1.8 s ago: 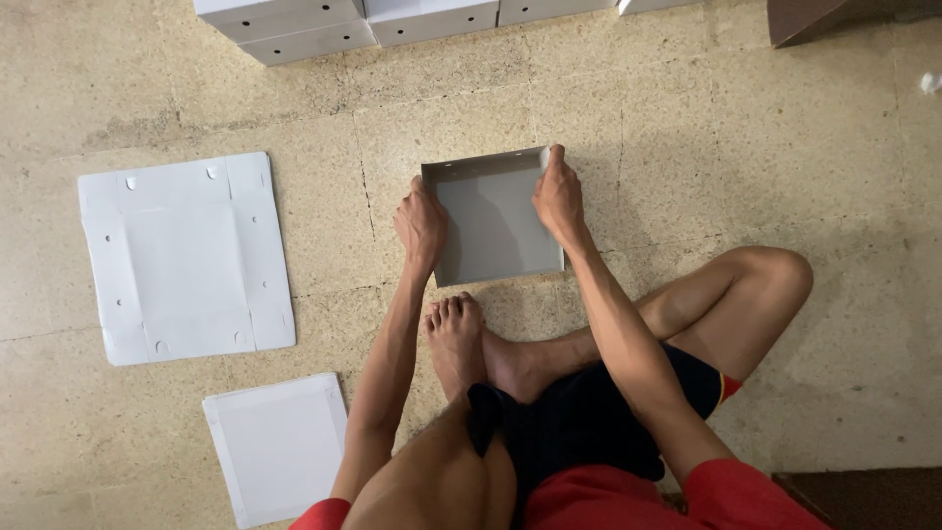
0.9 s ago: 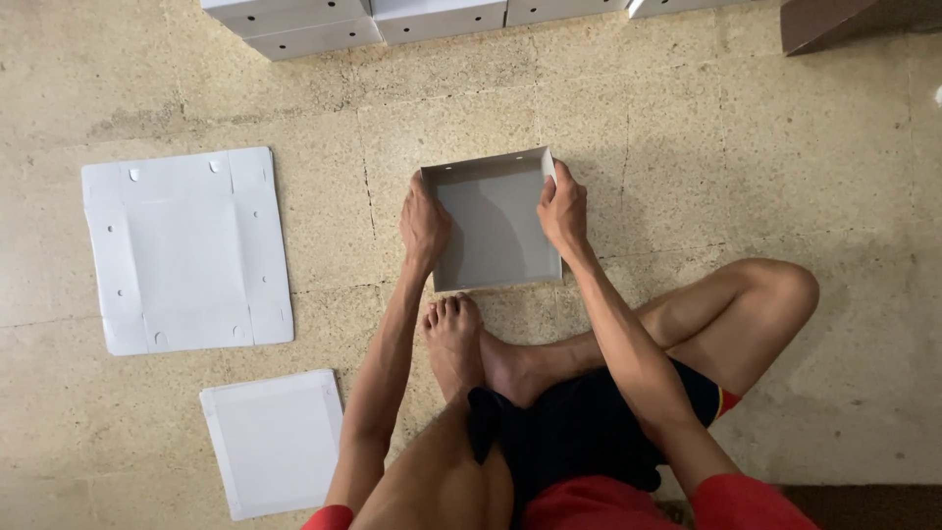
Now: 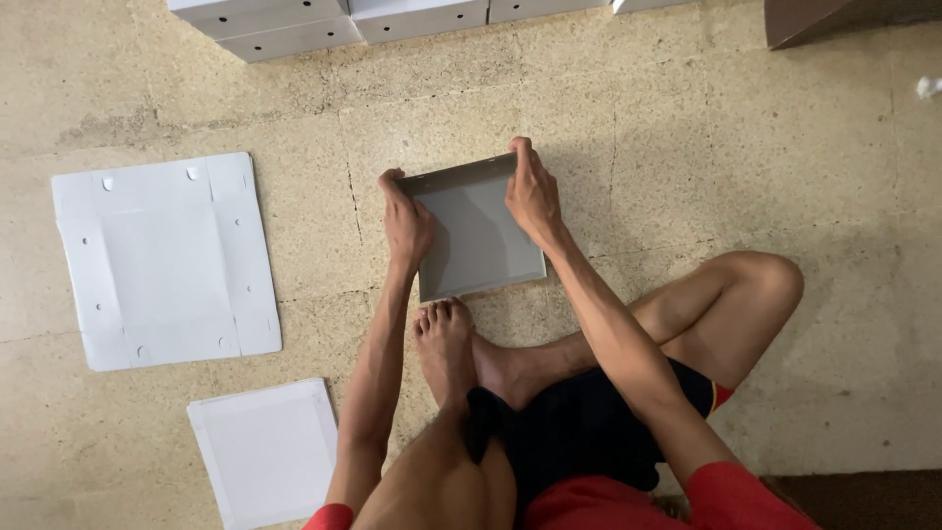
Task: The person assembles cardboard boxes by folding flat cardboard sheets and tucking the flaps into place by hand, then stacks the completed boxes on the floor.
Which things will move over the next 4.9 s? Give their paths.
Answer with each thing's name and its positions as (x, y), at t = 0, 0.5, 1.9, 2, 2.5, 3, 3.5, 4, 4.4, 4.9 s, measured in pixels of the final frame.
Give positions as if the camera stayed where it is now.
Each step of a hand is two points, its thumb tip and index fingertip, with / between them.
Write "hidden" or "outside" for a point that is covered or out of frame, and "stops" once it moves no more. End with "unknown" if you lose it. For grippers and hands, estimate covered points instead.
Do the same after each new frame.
left hand: (412, 207)/(403, 175) (504, 177)/(504, 170) (543, 187)/(530, 178) (542, 186)/(530, 179) (541, 185)/(532, 177) (536, 187)/(536, 176) (536, 190)/(535, 172) stops
right hand: (519, 175)/(510, 151) (517, 172)/(514, 147) (547, 200)/(541, 187) (546, 202)/(540, 189) (546, 187)/(535, 181) (549, 173)/(545, 181) (551, 172)/(543, 181) stops

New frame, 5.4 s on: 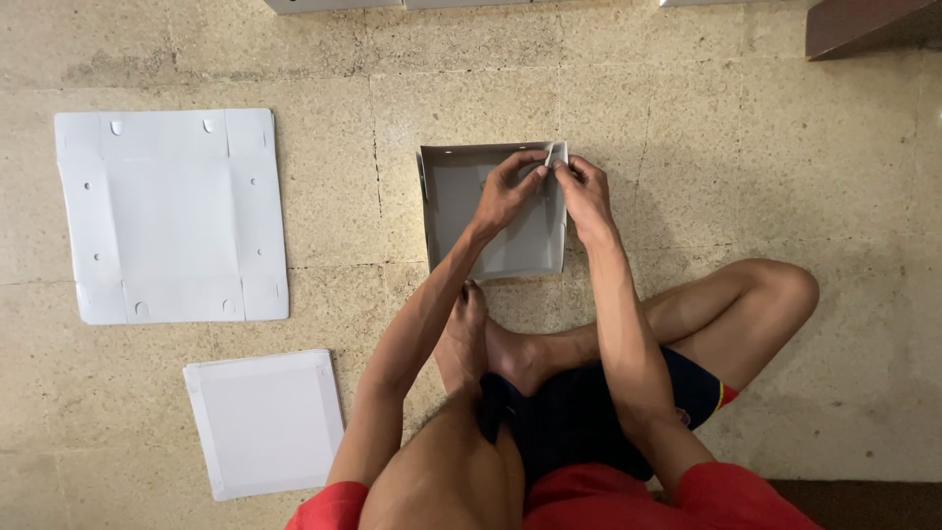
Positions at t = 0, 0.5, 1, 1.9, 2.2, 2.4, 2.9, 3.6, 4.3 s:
left hand: (547, 173)/(548, 155) (552, 178)/(548, 161) (555, 175)/(548, 156) (544, 160)/(547, 169) (543, 159)/(546, 170) (540, 159)/(543, 167) (535, 160)/(542, 166) (532, 166)/(538, 170) (535, 202)/(527, 204)
right hand: (555, 162)/(549, 169) (557, 161)/(548, 168) (560, 169)/(553, 172) (556, 163)/(548, 164) (551, 165)/(547, 165) (549, 165)/(544, 165) (542, 153)/(540, 163) (537, 160)/(541, 159) (546, 157)/(545, 124)

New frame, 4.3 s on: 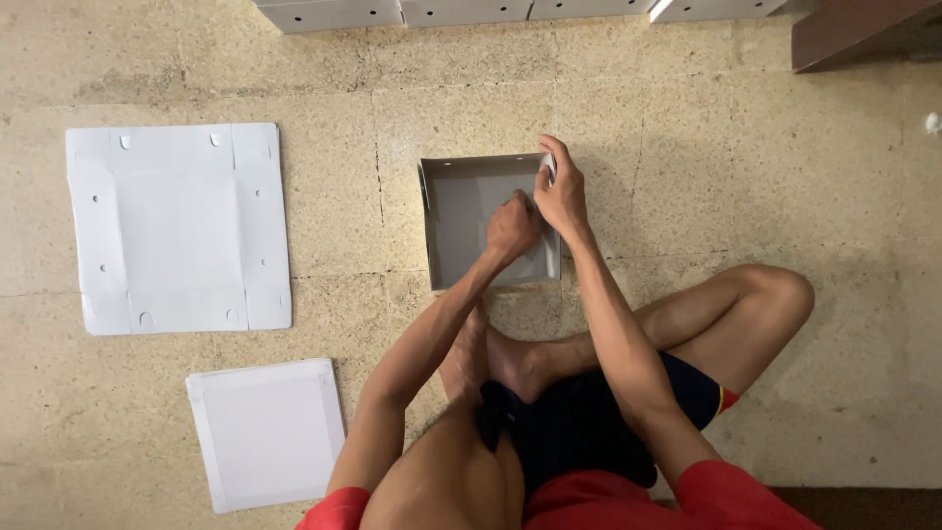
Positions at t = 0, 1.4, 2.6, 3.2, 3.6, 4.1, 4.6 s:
white cardboard box with gray interior: (492, 221) (506, 189) (485, 210) (487, 212) (488, 211) stops
left hand: (534, 212)/(526, 214) (517, 226)/(498, 227) (431, 273)/(421, 283) (431, 272)/(420, 283) (433, 271)/(422, 284) (434, 271)/(424, 283) (439, 265)/(433, 282)
right hand: (543, 168)/(542, 136) (589, 216)/(598, 194) (558, 251)/(554, 246) (558, 256)/(557, 245) (565, 244)/(561, 237) (563, 244)/(556, 242) (562, 230)/(561, 236)

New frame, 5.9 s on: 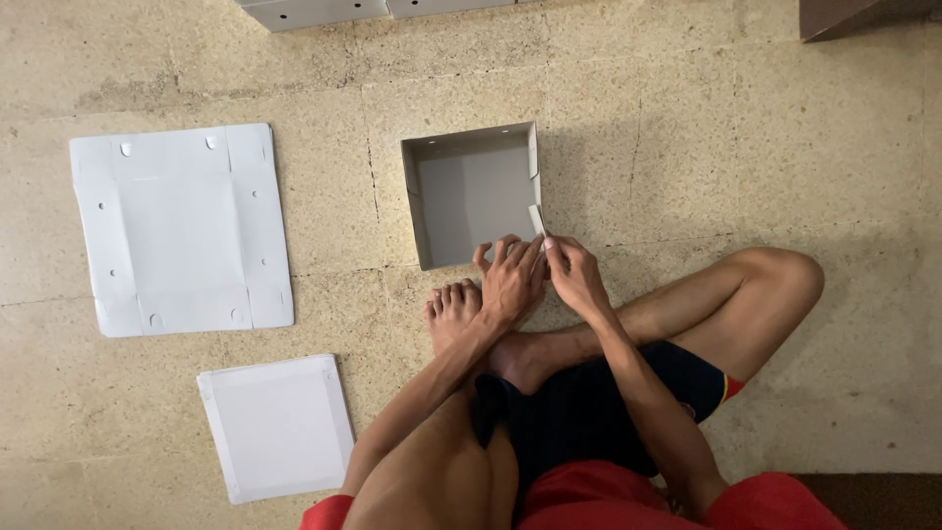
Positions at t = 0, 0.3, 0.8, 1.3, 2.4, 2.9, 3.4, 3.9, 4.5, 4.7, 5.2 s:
white cardboard box with gray interior: (474, 196) (477, 194) (479, 195) (478, 195) (490, 198) (491, 207) stops
left hand: (541, 253)/(541, 236) (542, 250)/(542, 233) (543, 249)/(543, 232) (542, 250)/(547, 235) (453, 238)/(424, 204) (438, 267)/(432, 278) (435, 270)/(429, 283) (435, 269)/(430, 280) (438, 262)/(433, 277) (440, 268)/(433, 278) (435, 271)/(431, 284)
right hand: (549, 242)/(542, 240) (558, 238)/(551, 237) (563, 232)/(557, 240) (563, 232)/(555, 237) (561, 235)/(573, 253) stops

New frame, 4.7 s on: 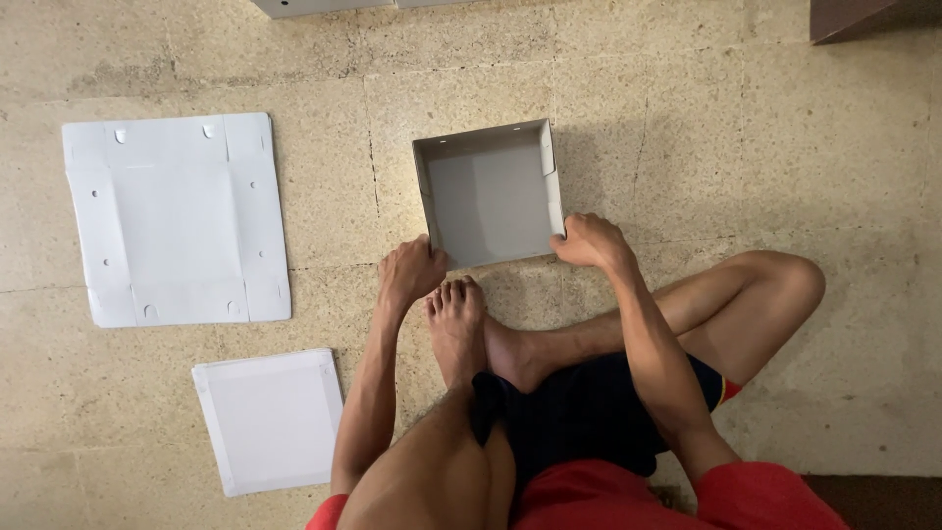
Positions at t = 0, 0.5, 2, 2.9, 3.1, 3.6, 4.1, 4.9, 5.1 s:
left hand: (438, 257)/(430, 267) (433, 261)/(427, 273) (408, 164)/(413, 157) (413, 165)/(415, 162) (413, 164)/(414, 160) (416, 151)/(414, 157) (438, 257)/(423, 265) (432, 264)/(424, 277) (447, 257)/(436, 278)
right hand: (557, 240)/(576, 248) (555, 244)/(574, 247) (537, 137)/(535, 144) (537, 134)/(534, 149) (537, 131)/(535, 148) (535, 127)/(535, 143) (554, 248)/(569, 253) (557, 245)/(571, 253) (556, 240)/(574, 253)

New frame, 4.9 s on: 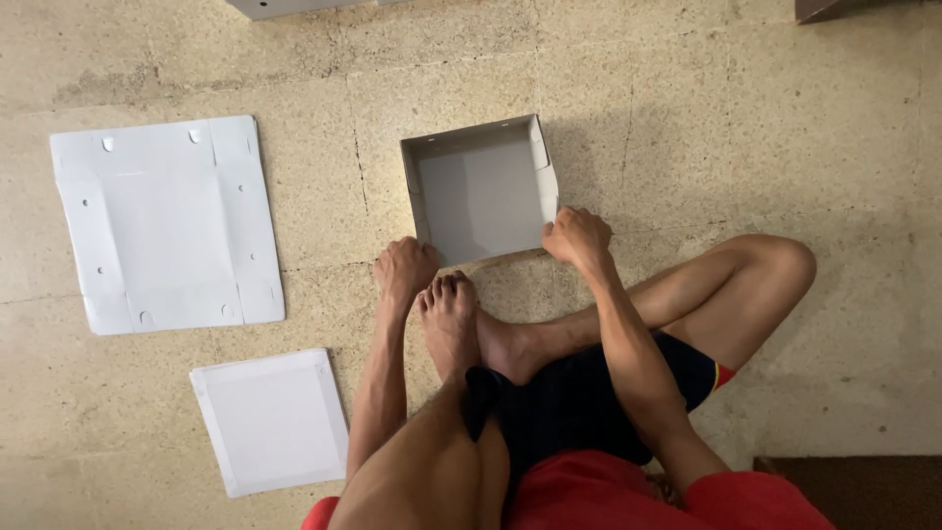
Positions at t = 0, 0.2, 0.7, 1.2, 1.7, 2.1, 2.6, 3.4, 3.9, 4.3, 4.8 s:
white cardboard box with gray interior: (481, 190) (482, 186) (478, 185) (474, 183) (477, 184) (494, 156) (492, 158) (486, 160) (461, 155) (475, 176) (476, 169)
left hand: (425, 251)/(418, 265) (438, 242)/(429, 264) (414, 154)/(414, 163) (402, 154)/(409, 165) (419, 159)/(413, 151) (403, 157)/(367, 138) (477, 240)/(433, 191) (449, 236)/(445, 206) (427, 219)/(378, 211) (425, 216)/(415, 184) (442, 243)/(427, 213)
right hand: (549, 228)/(564, 235) (547, 222)/(566, 235) (524, 121)/(526, 131) (519, 131)/(519, 132) (525, 134)/(529, 105) (570, 133)/(569, 131) (545, 214)/(561, 172) (543, 215)/(544, 190) (504, 268)/(498, 238) (533, 234)/(566, 184) (533, 222)/(540, 197)

